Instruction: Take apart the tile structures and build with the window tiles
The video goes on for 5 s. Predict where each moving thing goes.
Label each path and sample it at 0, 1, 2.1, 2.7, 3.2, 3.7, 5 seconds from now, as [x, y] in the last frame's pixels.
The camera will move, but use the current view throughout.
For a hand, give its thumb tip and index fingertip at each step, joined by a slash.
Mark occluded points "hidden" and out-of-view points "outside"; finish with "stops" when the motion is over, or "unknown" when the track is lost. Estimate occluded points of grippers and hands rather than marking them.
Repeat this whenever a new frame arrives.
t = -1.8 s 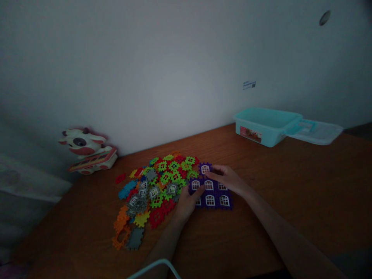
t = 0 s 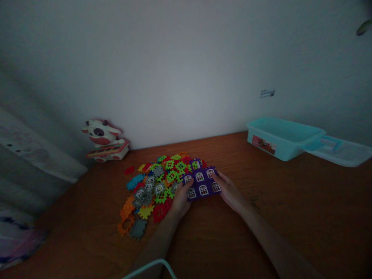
purple window tile structure: [201, 181] [199, 183] [197, 182] [198, 182] [198, 183] [198, 183] [192, 180]
left hand: [195, 178]/[194, 177] [186, 175]/[200, 176] [185, 175]/[196, 174] [194, 178]/[196, 176] [191, 180]/[196, 178] [192, 179]/[195, 177] [184, 174]/[188, 174]
right hand: [212, 173]/[206, 170] [207, 177]/[201, 174] [207, 178]/[200, 172] [203, 182]/[201, 169] [203, 182]/[201, 171] [201, 182]/[199, 172] [200, 185]/[197, 176]

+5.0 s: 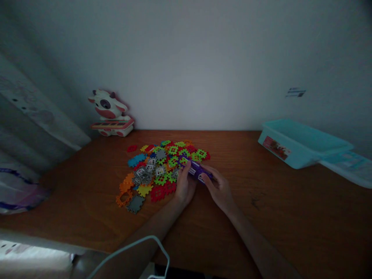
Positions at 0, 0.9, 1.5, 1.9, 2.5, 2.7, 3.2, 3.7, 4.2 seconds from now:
purple window tile structure: [196, 169] [200, 172] [196, 167] [200, 163] [200, 163] [201, 164] [197, 170] [200, 174] [203, 173]
left hand: [189, 161]/[193, 162] [199, 172]/[197, 162] [192, 165]/[192, 163] [195, 165]/[194, 163] [196, 167]/[193, 164] [197, 168]/[194, 163] [197, 166]/[200, 162] [198, 171]/[200, 163] [199, 171]/[201, 160]
right hand: [204, 175]/[202, 167] [211, 175]/[207, 168] [206, 181]/[208, 160] [210, 171]/[209, 163] [209, 172]/[209, 164] [208, 173]/[208, 164] [208, 173]/[203, 173] [204, 179]/[204, 162] [209, 174]/[203, 162]

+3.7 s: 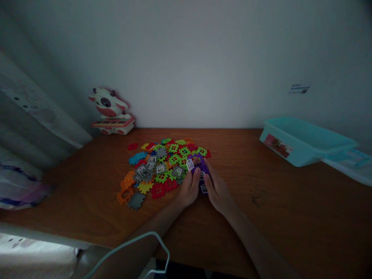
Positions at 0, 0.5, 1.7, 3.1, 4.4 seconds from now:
purple window tile structure: [200, 171] [203, 171] [209, 176] [202, 179] [205, 194]
left hand: [198, 169]/[200, 160] [199, 169]/[202, 158] [204, 174]/[206, 169] [199, 168]/[195, 154] [201, 172]/[200, 181]
right hand: [205, 176]/[204, 159] [209, 171]/[203, 160] [215, 177]/[215, 165] [204, 177]/[202, 170] [211, 172]/[208, 181]

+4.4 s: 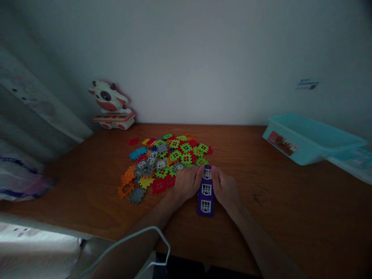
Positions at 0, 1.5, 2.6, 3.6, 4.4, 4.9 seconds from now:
purple window tile structure: [206, 190] [208, 177] [206, 175] [199, 164] [205, 166] [208, 164]
left hand: [203, 168]/[201, 177] [207, 173]/[201, 178] [203, 166]/[199, 175] [199, 159]/[186, 155] [191, 156]/[190, 158] [197, 159]/[195, 152]
right hand: [212, 168]/[209, 177] [213, 165]/[213, 170] [211, 168]/[207, 177] [198, 181]/[204, 162] [214, 166]/[212, 167] [218, 161]/[218, 158]

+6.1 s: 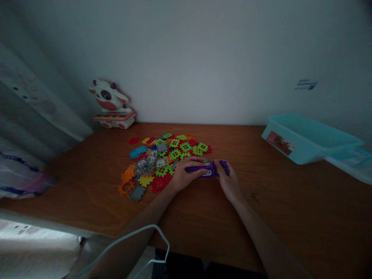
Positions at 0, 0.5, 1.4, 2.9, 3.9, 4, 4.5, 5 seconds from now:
purple window tile structure: [208, 169] [208, 168] [213, 166] [231, 151] [268, 142] stops
left hand: [206, 172]/[205, 166] [205, 167]/[206, 164] [212, 179]/[208, 161] [213, 173]/[210, 171] [215, 179]/[214, 181] [216, 179]/[215, 182] [219, 197]/[221, 195] [219, 194]/[217, 186]
right hand: [215, 161]/[213, 162] [216, 161]/[214, 161] [223, 158]/[217, 155] [225, 159]/[231, 156] [254, 145]/[266, 145] [255, 145]/[272, 145] [234, 161]/[239, 167] [232, 161]/[237, 167]

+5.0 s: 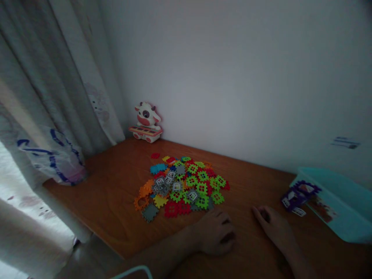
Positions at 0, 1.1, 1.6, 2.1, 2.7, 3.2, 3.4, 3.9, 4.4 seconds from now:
plain gray tile: [150, 212] [150, 214] [150, 226] hidden hidden hidden hidden hidden hidden
gray window tile: [193, 196] [193, 196] [192, 196] [190, 193] [180, 187] [183, 168] [179, 169] [173, 168] [174, 172]
bunch of gray window tiles: [164, 184] [164, 184] [164, 184] [168, 184] [170, 184] [169, 182] [169, 182] [169, 185] [172, 188]
left hand: [235, 246]/[233, 234] [153, 224]/[157, 213] [155, 224]/[156, 216] [172, 194]/[171, 179] [168, 193]/[171, 184] [167, 191]/[170, 181] [170, 191]/[170, 182] [169, 192]/[170, 185] [167, 196]/[173, 188]
right hand: [253, 208]/[258, 216] [200, 206]/[205, 195] [191, 203]/[195, 194] [189, 199]/[192, 185] [176, 192]/[177, 184] [181, 171]/[182, 164] [175, 173]/[179, 166] [168, 171]/[173, 168] [170, 178]/[173, 174]

